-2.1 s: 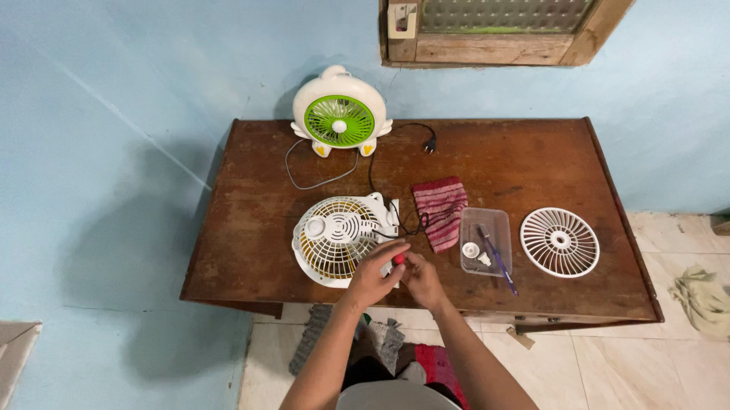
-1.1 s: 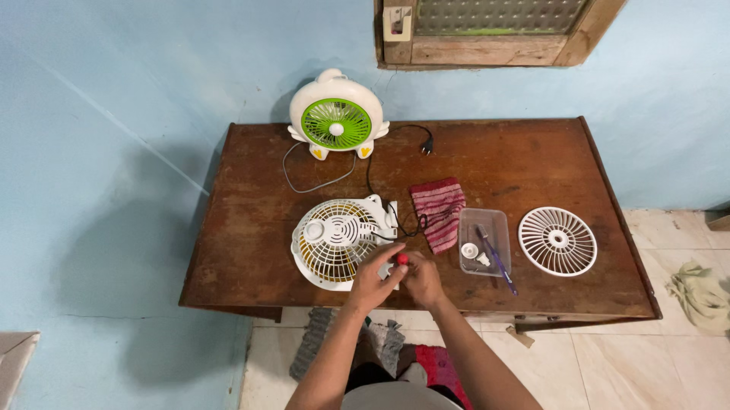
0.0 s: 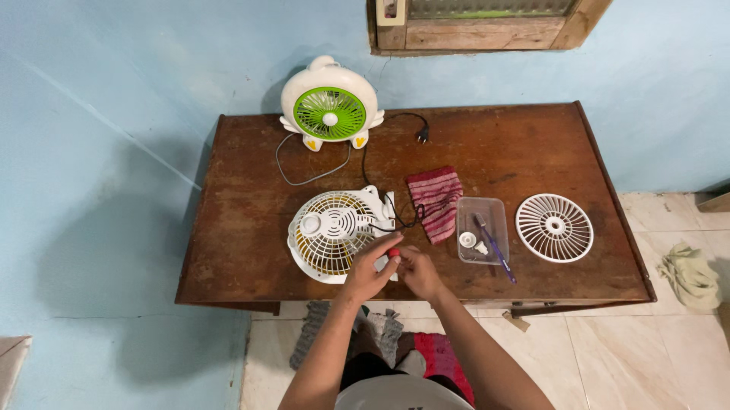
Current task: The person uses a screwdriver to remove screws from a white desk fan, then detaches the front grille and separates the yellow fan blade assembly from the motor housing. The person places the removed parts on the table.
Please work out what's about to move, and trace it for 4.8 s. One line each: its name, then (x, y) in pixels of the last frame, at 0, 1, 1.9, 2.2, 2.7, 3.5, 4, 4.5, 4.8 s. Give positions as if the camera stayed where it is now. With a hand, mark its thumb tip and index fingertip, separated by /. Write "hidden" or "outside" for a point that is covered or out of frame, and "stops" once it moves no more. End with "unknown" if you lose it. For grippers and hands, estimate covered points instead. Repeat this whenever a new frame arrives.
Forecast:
left hand: (398, 259)/(400, 238) (394, 259)/(394, 240) (403, 261)/(396, 247) (402, 256)/(388, 245) (397, 256)/(392, 243) (400, 248)/(385, 243) (398, 252)/(398, 235) (400, 263)/(396, 247) (398, 262)/(402, 245)

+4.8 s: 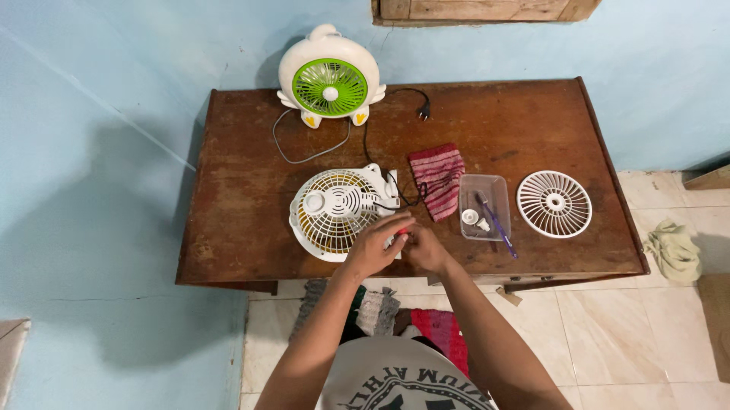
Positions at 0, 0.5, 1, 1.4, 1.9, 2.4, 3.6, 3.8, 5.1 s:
left hand: (407, 238)/(411, 221) (409, 236)/(413, 221) (406, 238)/(410, 219) (408, 236)/(401, 224) (409, 237)/(399, 224) (408, 232)/(396, 224) (410, 238)/(398, 229) (405, 243)/(409, 228) (406, 235)/(400, 218)

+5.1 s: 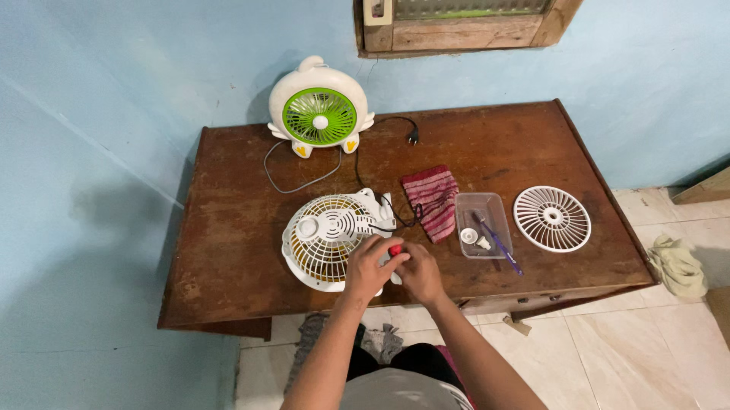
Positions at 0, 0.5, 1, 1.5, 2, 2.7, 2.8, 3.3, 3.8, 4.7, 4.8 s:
left hand: (406, 256)/(399, 239) (407, 259)/(400, 238) (403, 264)/(402, 247) (407, 258)/(396, 247) (414, 263)/(404, 255) (418, 266)/(406, 252) (412, 259)/(408, 243) (412, 265)/(401, 254) (415, 263)/(400, 251) (407, 262)/(405, 244) (406, 261)/(397, 248)
right hand: (396, 262)/(400, 246) (396, 270)/(399, 253) (399, 271)/(400, 259) (401, 270)/(401, 256) (406, 271)/(401, 258) (403, 270)/(400, 260) (405, 275)/(398, 264) (403, 273)/(398, 260) (398, 271)/(397, 259) (396, 271)/(388, 265) (396, 270)/(393, 256)

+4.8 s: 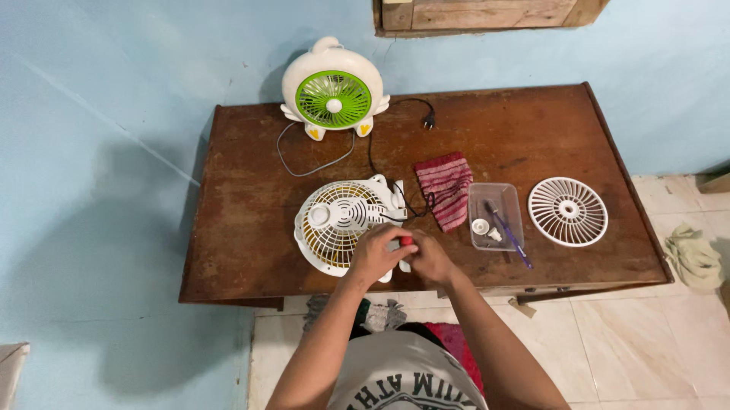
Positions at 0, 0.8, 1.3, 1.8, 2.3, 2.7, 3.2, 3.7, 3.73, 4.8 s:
white desk fan with yellow blades: (347, 227) (347, 227) (345, 224) (348, 227) (330, 214) (315, 217) (320, 210) stops
red and black screwdriver: (406, 241) (407, 245) (450, 208) (437, 191) (390, 223) (375, 239) (393, 228) (374, 238) (373, 238) (355, 247)
left hand: (415, 250)/(407, 236) (422, 254)/(398, 243) (402, 223)/(396, 203) (384, 228)/(396, 224) (363, 255)/(367, 234) (335, 257)/(343, 254) (336, 251)/(336, 236) (329, 253)/(337, 226) (329, 252)/(336, 225) (356, 252)/(361, 238)
right hand: (406, 255)/(404, 241) (411, 258)/(410, 242) (439, 212)/(440, 209) (426, 196)/(427, 188) (389, 231)/(380, 217) (376, 243)/(377, 236) (381, 231)/(385, 232) (363, 246)/(371, 241) (362, 246)/(370, 241) (350, 250)/(346, 243)

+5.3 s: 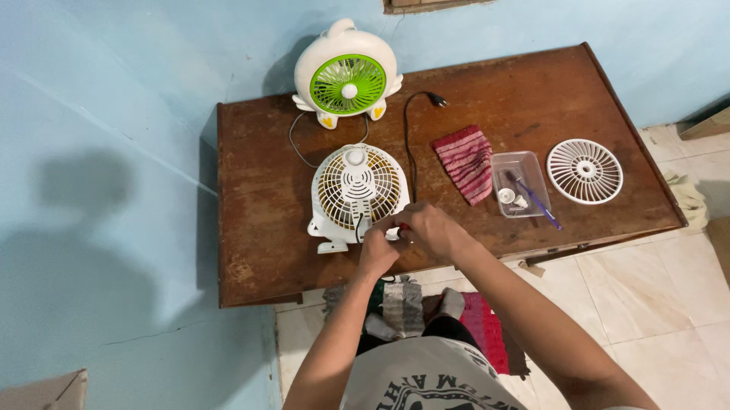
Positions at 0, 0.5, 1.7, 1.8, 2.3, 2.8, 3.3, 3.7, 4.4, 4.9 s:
left hand: (407, 237)/(402, 220) (403, 231)/(395, 222) (402, 247)/(400, 224) (401, 250)/(402, 231) (394, 249)/(391, 229) (397, 247)/(395, 228) (398, 244)/(396, 229) (396, 249)/(398, 230) (400, 237)/(402, 226) (400, 242)/(398, 226)
right hand: (404, 236)/(397, 225) (402, 231)/(397, 220) (408, 240)/(399, 233) (410, 243)/(399, 236) (403, 245)/(391, 236) (398, 244)/(396, 238) (398, 247)/(395, 240) (400, 244)/(395, 239) (395, 243)/(394, 230) (403, 241)/(394, 225)

